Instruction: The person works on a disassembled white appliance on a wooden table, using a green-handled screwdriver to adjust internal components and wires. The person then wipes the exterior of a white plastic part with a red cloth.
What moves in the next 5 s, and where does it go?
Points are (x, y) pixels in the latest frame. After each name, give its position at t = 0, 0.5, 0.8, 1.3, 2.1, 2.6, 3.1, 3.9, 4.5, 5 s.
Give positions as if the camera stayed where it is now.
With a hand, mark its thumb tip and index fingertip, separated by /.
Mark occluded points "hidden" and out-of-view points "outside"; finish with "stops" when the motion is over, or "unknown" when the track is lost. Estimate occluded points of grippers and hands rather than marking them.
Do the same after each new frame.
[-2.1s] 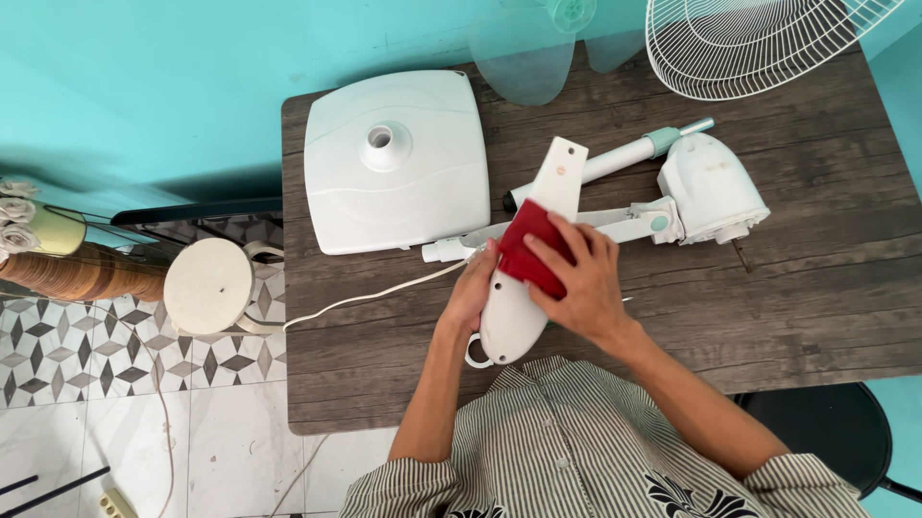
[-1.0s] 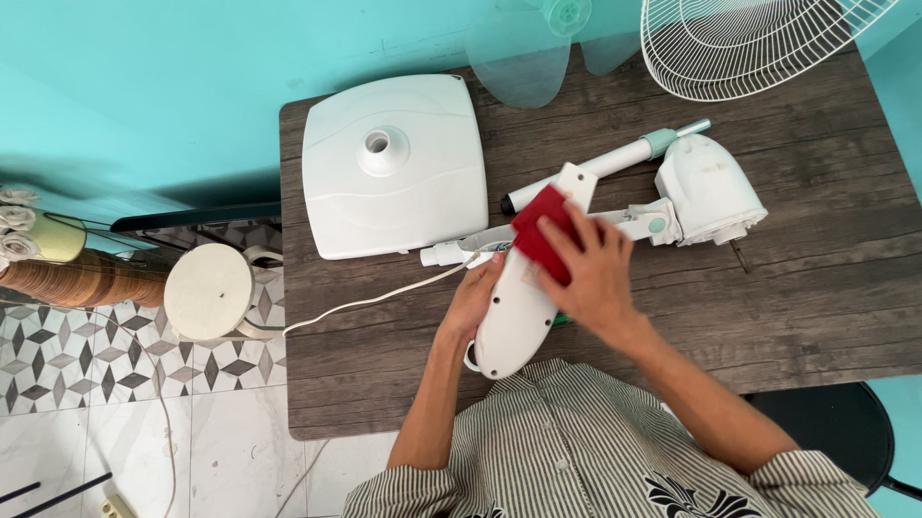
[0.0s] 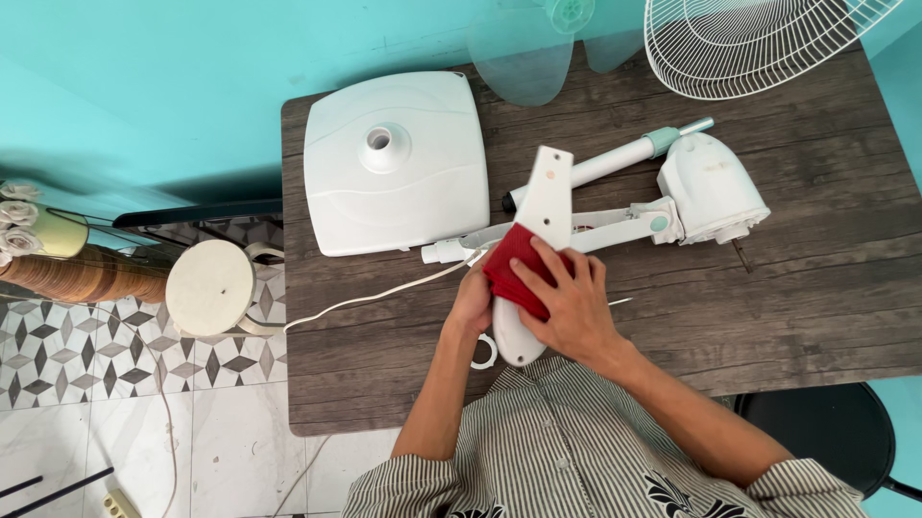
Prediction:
white plastic fan cover panel: (533, 259) (529, 241) (495, 229) (492, 232) (486, 241) (508, 264) (510, 269) (505, 270) (521, 284) (525, 264)
red cloth: (524, 269) (529, 259) (525, 289) (545, 269) (534, 287) (537, 255) (542, 245) (533, 272) (593, 212) (609, 214)
left hand: (498, 256)/(512, 240) (497, 256)/(510, 237) (462, 234)/(477, 226) (455, 241)/(482, 230) (464, 234)/(497, 234) (487, 247)/(516, 253) (492, 253)/(519, 261) (483, 256)/(515, 263) (513, 287)/(511, 260) (518, 296)/(509, 256)
right hand: (519, 310)/(517, 264) (522, 297)/(522, 250) (522, 329)/(515, 282) (537, 302)/(546, 251) (527, 326)/(531, 268) (524, 301)/(537, 240) (533, 283)/(539, 232) (527, 309)/(529, 260) (581, 224)/(602, 178) (586, 234)/(615, 174)

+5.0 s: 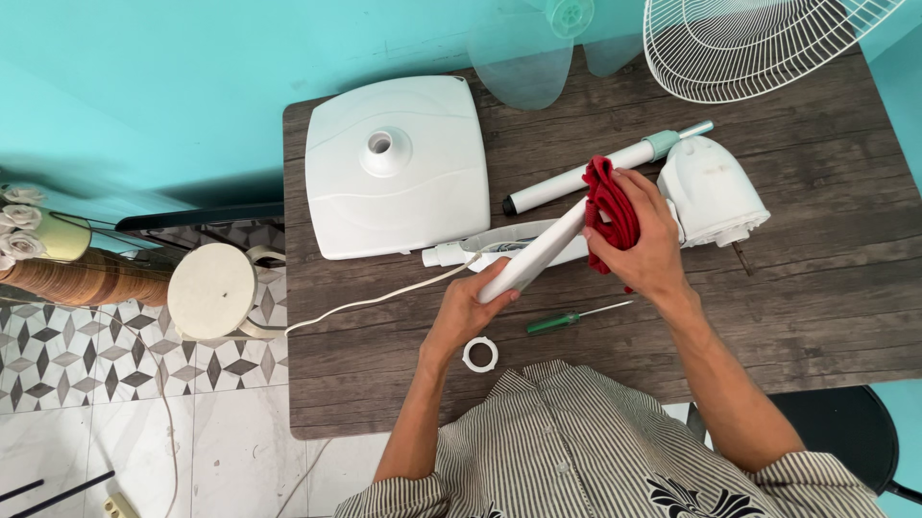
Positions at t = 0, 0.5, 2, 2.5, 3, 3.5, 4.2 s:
white plastic fan cover panel: (526, 265) (531, 259) (529, 275) (564, 258) (558, 253) (565, 251) (562, 245)
red cloth: (609, 214) (597, 209) (585, 252) (630, 245) (624, 230) (595, 240) (578, 238)
left hand: (518, 296)/(510, 257) (523, 284)/(511, 267) (530, 293)/(522, 279) (515, 308)/(483, 270) (495, 282)/(480, 274) (512, 280)/(502, 275) (512, 281)/(501, 276)
right hand: (586, 234)/(615, 175) (583, 246)/(587, 199) (569, 276)/(556, 242) (605, 266)/(602, 237) (605, 254)/(609, 210) (573, 271)/(574, 224) (556, 255)/(572, 214)

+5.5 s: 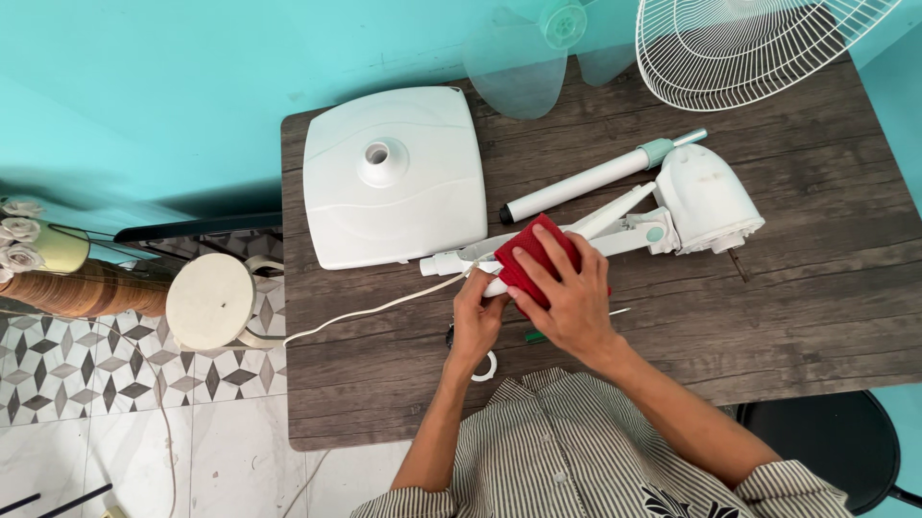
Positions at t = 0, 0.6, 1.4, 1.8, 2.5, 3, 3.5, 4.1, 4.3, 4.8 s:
white plastic fan cover panel: (562, 248) (557, 254) (553, 257) (547, 259) (522, 265) (515, 265) (511, 288) (512, 271) (508, 283) (500, 285)
red cloth: (537, 259) (554, 254) (557, 255) (550, 262) (571, 274) (566, 272) (568, 264) (563, 276) (566, 258) (561, 246)
left hand: (509, 292)/(506, 274) (510, 294)/(505, 281) (507, 294)/(498, 284) (512, 291)/(511, 269) (513, 276)/(498, 244) (515, 276)/(499, 244) (512, 294)/(503, 266) (508, 275)/(496, 251) (523, 291)/(505, 264) (527, 285)/(507, 257)
right hand: (513, 292)/(520, 251) (526, 273)/(538, 238) (530, 295)/(547, 233) (531, 296)/(534, 250) (546, 285)/(558, 238) (547, 272)/(574, 220) (547, 269)/(572, 220) (550, 280)/(568, 232) (550, 267)/(556, 221) (536, 280)/(528, 234)

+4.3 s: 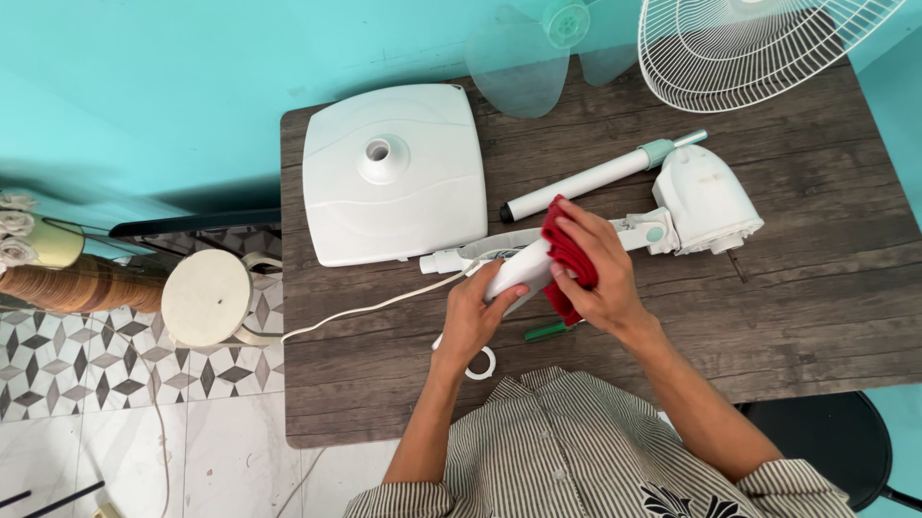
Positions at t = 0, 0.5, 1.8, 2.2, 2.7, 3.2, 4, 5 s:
red cloth: (571, 258) (566, 245) (555, 249) (549, 254) (602, 223) (546, 217) (549, 231) (547, 236)
left hand: (526, 290)/(508, 263) (531, 285)/(511, 256) (518, 277)/(510, 245) (508, 275)/(501, 245) (496, 267)/(492, 243) (501, 261)/(498, 236) (513, 279)/(507, 252) (510, 277)/(503, 255)
right hand: (554, 267)/(561, 221) (539, 279)/(533, 233) (531, 301)/(528, 238) (552, 263)/(584, 200) (599, 227)/(628, 206) (529, 266)/(547, 221) (540, 266)/(548, 223) (535, 280)/(542, 226)

